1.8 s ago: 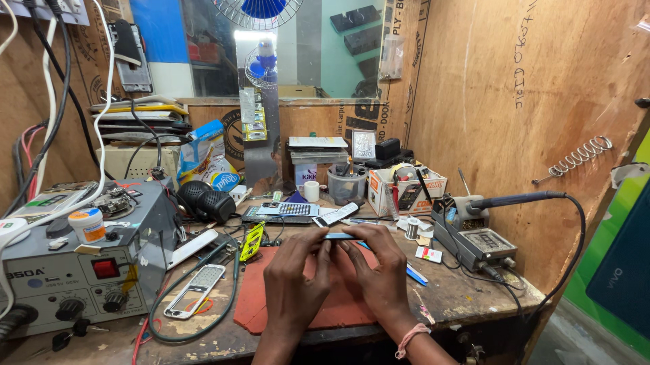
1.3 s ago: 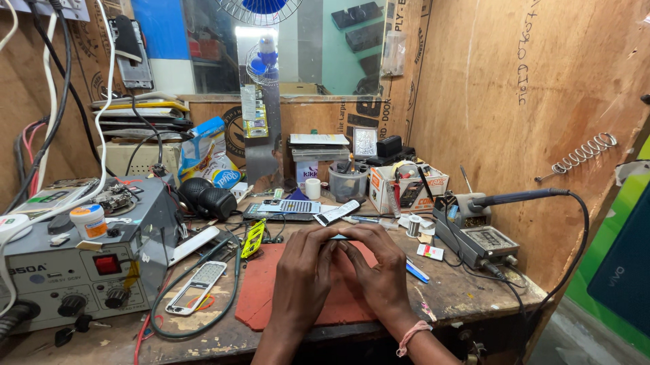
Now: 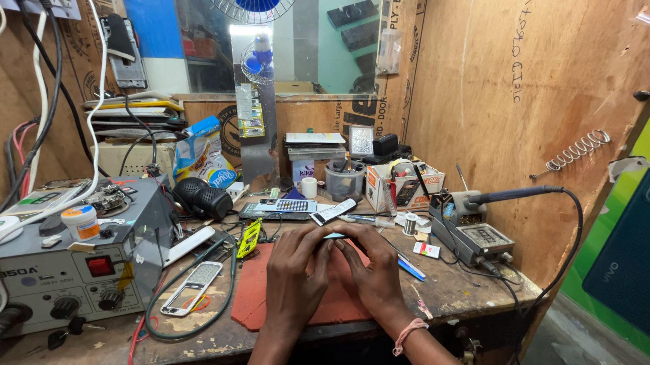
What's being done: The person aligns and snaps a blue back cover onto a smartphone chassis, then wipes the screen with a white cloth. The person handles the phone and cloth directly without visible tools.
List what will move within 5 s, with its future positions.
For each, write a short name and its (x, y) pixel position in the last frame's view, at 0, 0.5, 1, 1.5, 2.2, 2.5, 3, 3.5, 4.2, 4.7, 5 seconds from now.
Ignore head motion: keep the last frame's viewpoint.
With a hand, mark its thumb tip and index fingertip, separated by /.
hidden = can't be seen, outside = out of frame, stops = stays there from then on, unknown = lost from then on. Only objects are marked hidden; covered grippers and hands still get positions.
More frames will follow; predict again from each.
smartphone with blue back cover: (335, 236) (334, 239) (336, 236) (337, 236) (335, 239) (335, 237) (344, 242) (358, 242) (349, 242) (354, 250) (352, 251)
left hand: (328, 246)/(326, 227) (326, 247)/(324, 231) (327, 245)/(323, 229) (328, 245)/(329, 229) (327, 248)/(329, 229) (328, 244)/(327, 226) (327, 249)/(330, 233) (321, 254)/(318, 243) (319, 241)/(318, 226) (325, 246)/(326, 232) (324, 246)/(326, 233)
right hand: (337, 244)/(337, 226) (336, 246)/(337, 231) (339, 244)/(346, 223) (339, 244)/(342, 226) (341, 245)/(343, 232) (340, 244)/(342, 230) (341, 246)/(344, 233) (343, 255)/(353, 250) (335, 244)/(335, 230) stops

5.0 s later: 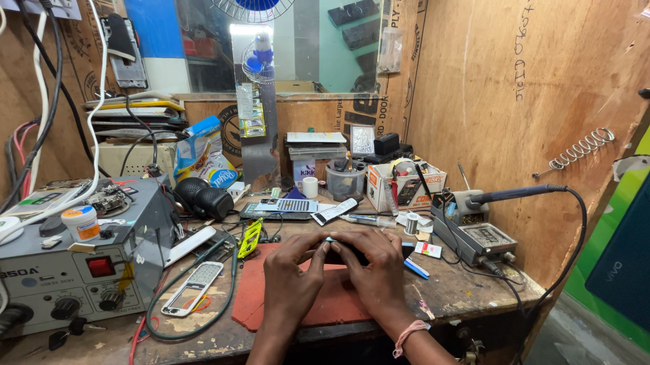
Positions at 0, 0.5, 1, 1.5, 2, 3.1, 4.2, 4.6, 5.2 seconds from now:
small SIM card tray: hidden hidden hidden hidden hidden (256, 255) (283, 256) (294, 257) hidden
left hand: (325, 246)/(328, 233) (316, 243)/(314, 238) (328, 246)/(331, 235) (325, 244)/(326, 234) (264, 257)/(258, 242) (249, 257)/(243, 255) (269, 266)/(257, 265) (288, 261)/(282, 259) (291, 257)/(279, 263)
right hand: (335, 249)/(335, 234) (349, 245)/(352, 235) (347, 247)/(347, 238) (344, 248)/(345, 239) (350, 238)/(356, 232) (328, 263)/(351, 229) (325, 268)/(352, 229) (329, 266)/(348, 229) (336, 252)/(356, 226)

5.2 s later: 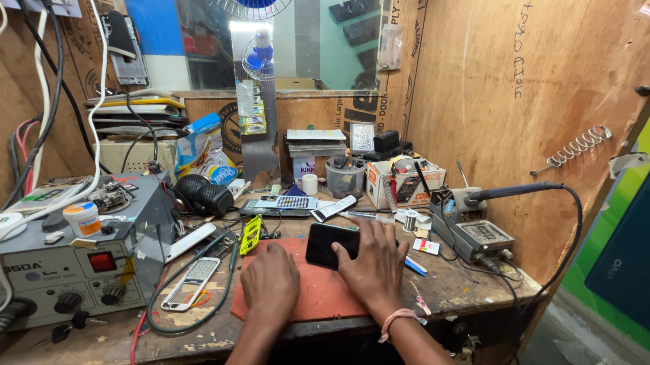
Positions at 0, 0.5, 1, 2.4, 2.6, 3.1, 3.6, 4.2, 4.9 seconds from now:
small SIM card tray: hidden hidden (295, 231) (309, 239) (309, 239) (308, 238) (304, 241) stops
left hand: (291, 254)/(278, 259) (299, 241)/(289, 247) (291, 232)/(288, 240) (308, 238)/(309, 237) (307, 238)/(307, 238) (305, 241)/(305, 241) (303, 242)/(303, 243) (302, 243)/(302, 245) (288, 239)/(308, 235)
right hand: (335, 248)/(355, 222) (332, 268)/(355, 222) (331, 269)/(362, 229) (329, 264)/(356, 224) (329, 263)/(358, 225) (327, 264)/(357, 225) (324, 270)/(355, 230) (322, 272)/(352, 233) (325, 266)/(357, 231)

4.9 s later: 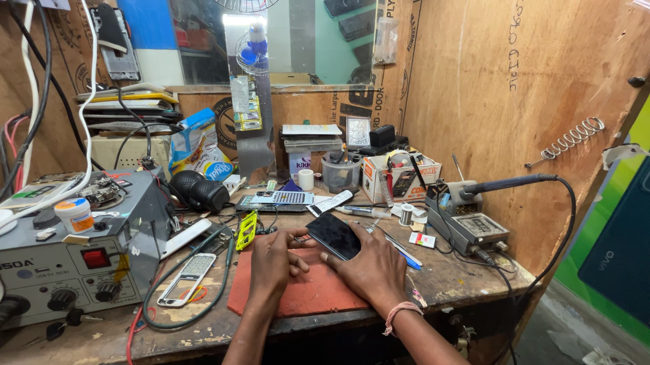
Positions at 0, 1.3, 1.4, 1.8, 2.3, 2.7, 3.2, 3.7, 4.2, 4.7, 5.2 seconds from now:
left hand: (284, 234)/(305, 231) (299, 238)/(300, 239) (293, 236)/(295, 236) (293, 236)/(295, 237) (293, 236)/(295, 239) (296, 238)/(295, 240) (300, 236)/(300, 241) (270, 229)/(276, 251) (279, 234)/(279, 254) (302, 238)/(297, 230) (297, 240)/(297, 237)

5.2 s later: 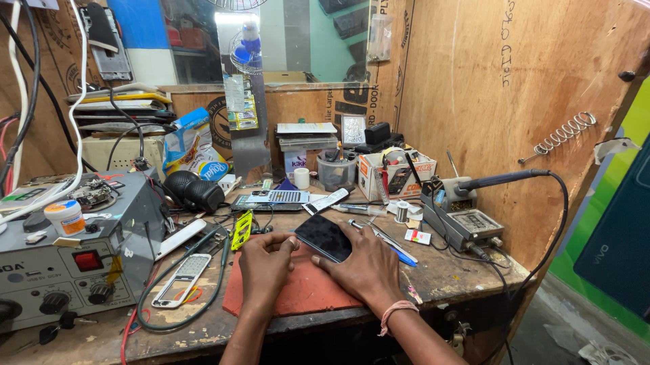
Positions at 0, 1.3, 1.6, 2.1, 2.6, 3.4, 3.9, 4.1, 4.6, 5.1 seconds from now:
smartphone with blue back cover: (333, 243) (335, 239) (335, 239) (333, 238) (330, 233) (323, 260) (327, 264) (328, 265) (330, 265) (335, 259)
white cloth: (405, 208) (405, 208) (405, 208) (405, 208) (405, 208) (405, 208) (398, 204) (396, 203) (391, 201) (342, 225)
left hand: (294, 239)/(293, 236) (296, 234)/(303, 242) (298, 234)/(302, 240) (300, 235)/(293, 225) (298, 226)/(294, 211) (281, 240)/(272, 229) (299, 238)/(289, 223) (301, 240)/(293, 224) (302, 243)/(298, 226) (328, 274)/(310, 230)
right hand: (314, 264)/(344, 226) (315, 257)/(345, 221) (314, 257)/(345, 219) (312, 258)/(344, 220) (312, 256)/(330, 214) (325, 265)/(320, 229) (383, 211)/(384, 193) (396, 215)/(396, 204) (399, 224)/(402, 216) (342, 207)/(344, 199)

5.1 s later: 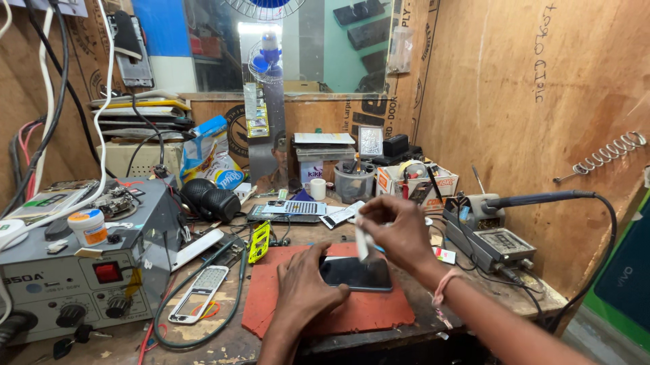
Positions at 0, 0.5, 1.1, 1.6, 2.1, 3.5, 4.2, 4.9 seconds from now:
smartphone with blue back cover: (351, 274) (347, 271) (338, 268) (337, 268) (343, 267) stops
white cloth: (362, 239) (337, 269) (340, 250) (364, 259) (320, 272) (319, 260) (348, 258) (314, 268)
left hand: (345, 290)/(326, 243) (341, 284)/(319, 239) (319, 285)/(310, 233) (310, 289)/(295, 233) (312, 288)/(298, 231) (315, 282)/(303, 234) (310, 288)/(297, 232) (313, 289)/(295, 228)
right hand: (360, 220)/(362, 212) (357, 269)/(343, 252) (339, 286)/(340, 253) (369, 277)/(375, 256) (331, 294)/(323, 268) (317, 276)/(322, 254) (356, 266)/(351, 254) (325, 278)/(312, 268)

